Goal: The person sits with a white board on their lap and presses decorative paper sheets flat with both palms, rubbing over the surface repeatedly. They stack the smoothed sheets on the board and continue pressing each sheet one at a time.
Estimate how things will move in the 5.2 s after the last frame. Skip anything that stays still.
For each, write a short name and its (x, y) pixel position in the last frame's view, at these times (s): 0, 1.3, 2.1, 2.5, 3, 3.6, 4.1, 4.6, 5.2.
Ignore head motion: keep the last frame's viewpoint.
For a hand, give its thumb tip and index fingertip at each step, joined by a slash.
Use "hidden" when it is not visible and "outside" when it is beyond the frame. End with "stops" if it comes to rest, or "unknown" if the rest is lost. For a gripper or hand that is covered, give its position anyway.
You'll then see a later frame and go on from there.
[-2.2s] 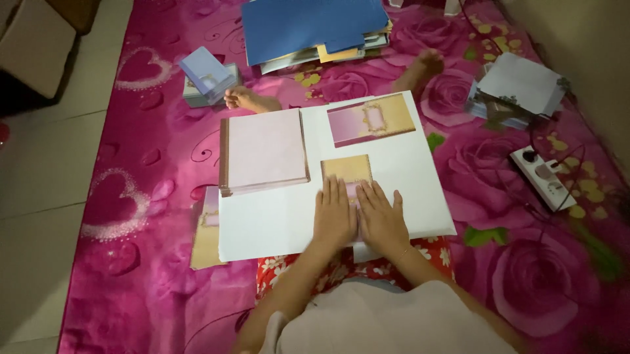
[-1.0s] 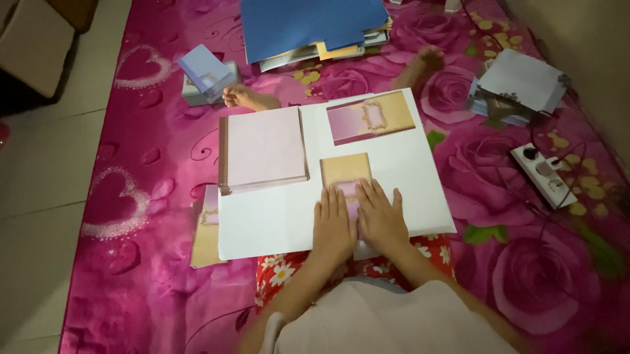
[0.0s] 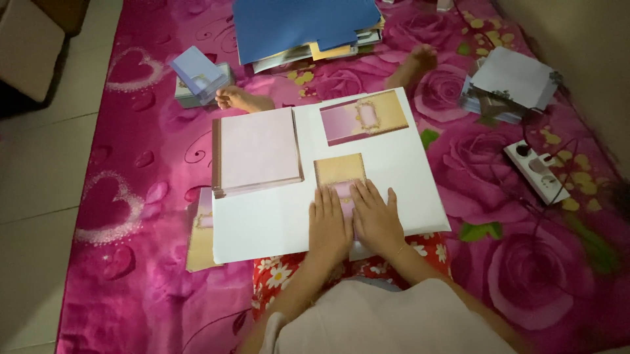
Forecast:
purple and gold decorative paper sheet: (344, 196) (344, 196) (345, 198) (344, 198) (351, 212) (353, 209) (366, 190) (374, 145) (364, 105)
left hand: (350, 216)/(334, 191) (352, 226)/(339, 199) (343, 191)/(326, 169) (356, 240)/(333, 206) (330, 233)/(321, 220) (344, 234)/(315, 198) (354, 197)/(326, 159) (360, 149)/(329, 109) (355, 111)/(333, 93)
right hand: (355, 209)/(351, 188) (355, 209)/(351, 188) (356, 209)/(351, 188) (357, 209)/(353, 189) (361, 226)/(364, 201) (381, 190)/(387, 162) (390, 181)/(394, 150) (403, 113)/(409, 100) (392, 72)/(397, 60)

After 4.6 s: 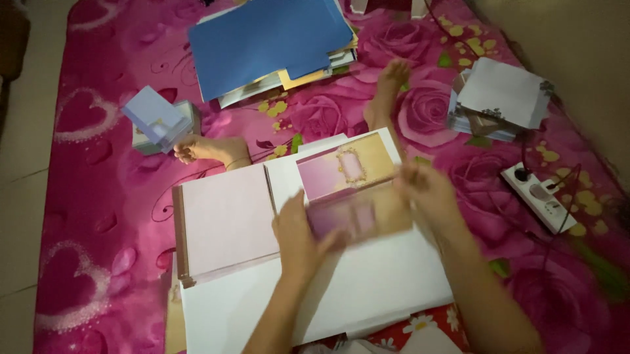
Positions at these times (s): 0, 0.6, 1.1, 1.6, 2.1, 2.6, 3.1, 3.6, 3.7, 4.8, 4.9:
purple and gold decorative paper sheet: (358, 217) (342, 166) (344, 179) stops
purple and gold decorative paper sheet: (226, 219) (226, 219) (224, 219) (259, 244) (335, 273) (337, 256) stops
left hand: (342, 230)/(302, 188) (333, 181)/(305, 161) (199, 261)/(150, 271) (205, 346)/(191, 325) (297, 295)/(306, 272) (331, 297)/(317, 265) stops
right hand: (388, 189)/(393, 171) (370, 132)/(375, 120) (257, 276)/(247, 242) (299, 293)/(295, 292) (368, 336)/(356, 330) (338, 299)/(334, 270) (350, 316)/(348, 282) (341, 294)/(340, 263) (347, 314)/(343, 282) (340, 285)/(336, 257) (349, 312)/(343, 281)

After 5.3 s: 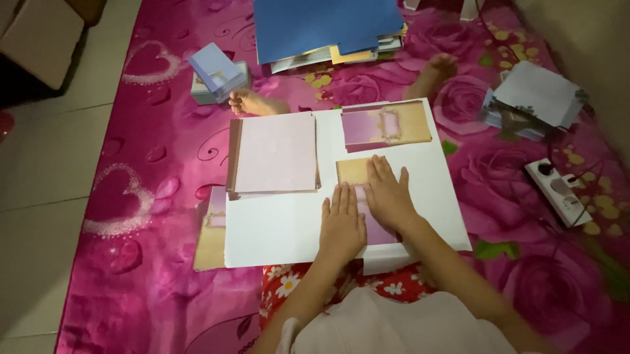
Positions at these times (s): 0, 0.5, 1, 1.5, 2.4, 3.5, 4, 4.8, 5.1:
left hand: (361, 214)/(352, 189) (362, 215)/(352, 189) (362, 213)/(352, 187) (362, 212)/(352, 188) (364, 213)/(353, 188) (368, 194)/(352, 171) (369, 215)/(357, 189) (366, 185)/(352, 164) (372, 227)/(358, 200)
right hand: (367, 184)/(370, 164) (372, 197)/(375, 176) (372, 227)/(372, 202) (372, 227)/(374, 202) (369, 187)/(373, 165) (376, 218)/(379, 195) stops

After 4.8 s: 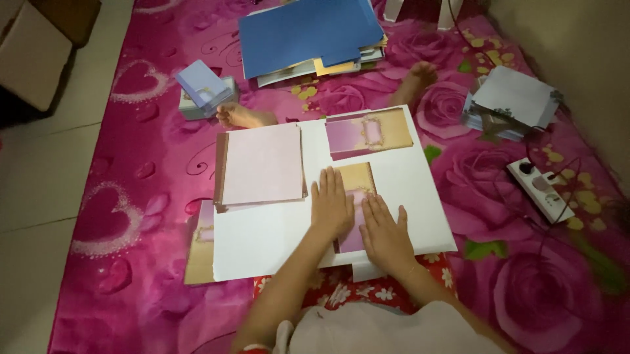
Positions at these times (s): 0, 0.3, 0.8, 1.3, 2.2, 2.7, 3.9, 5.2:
left hand: (350, 193)/(337, 173) (358, 235)/(343, 208) (356, 218)/(343, 194) (353, 199)/(338, 176) (356, 225)/(344, 200) (358, 239)/(344, 212) (358, 237)/(345, 211) (361, 246)/(349, 217)

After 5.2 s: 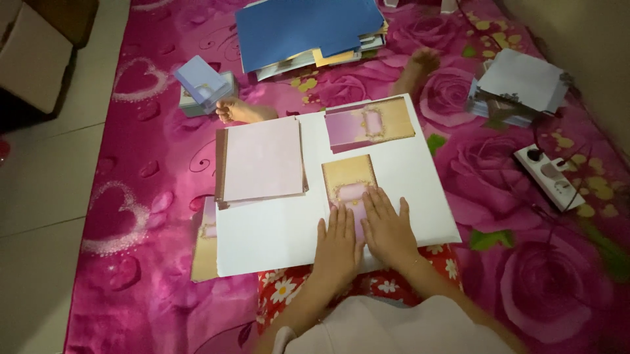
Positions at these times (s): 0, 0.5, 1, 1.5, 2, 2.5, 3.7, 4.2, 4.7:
purple and gold decorative paper sheet: (352, 200) (352, 200) (352, 202) (352, 201) (352, 202) (355, 226) (366, 126) stops
left hand: (362, 240)/(350, 212) (357, 215)/(343, 192) (348, 193)/(332, 173) (347, 201)/(330, 179) (351, 260)/(338, 225) (342, 264)/(334, 225) (361, 167)/(344, 148) (253, 179)/(224, 185) (243, 191)/(208, 195)
right hand: (363, 218)/(364, 194) (363, 219)/(363, 195) (363, 219)/(363, 196) (363, 222)/(366, 195) (363, 223)/(365, 196) (364, 254)/(366, 225) (402, 128)/(408, 120) (400, 140)/(395, 137) (381, 151)/(375, 150)

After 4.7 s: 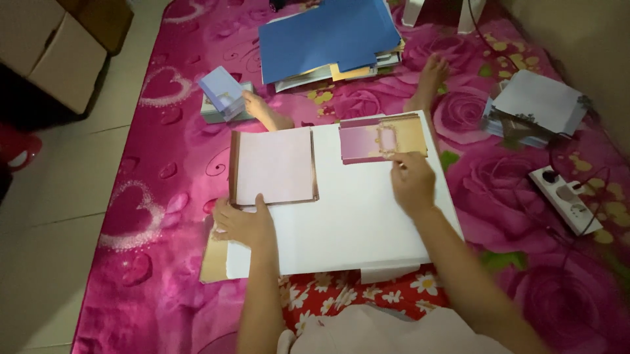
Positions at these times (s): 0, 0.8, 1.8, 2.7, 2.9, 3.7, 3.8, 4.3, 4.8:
purple and gold decorative paper sheet: (274, 167) (351, 212) (360, 208) (364, 209) (363, 209) (353, 207) stops
left hand: (260, 195)/(227, 197) (389, 260)/(391, 251) (361, 226)/(351, 201) (361, 225)/(352, 200) (359, 225)/(352, 200) (350, 224)/(343, 200) (347, 224)/(341, 200) (346, 225)/(340, 200) (351, 224)/(343, 201)
right hand: (398, 164)/(392, 162) (400, 217)/(390, 200) (381, 227)/(377, 203) (364, 190)/(364, 169) (370, 219)/(371, 196) (359, 230)/(359, 206) (352, 209)/(352, 188) (356, 229)/(358, 206) (356, 213)/(364, 191)

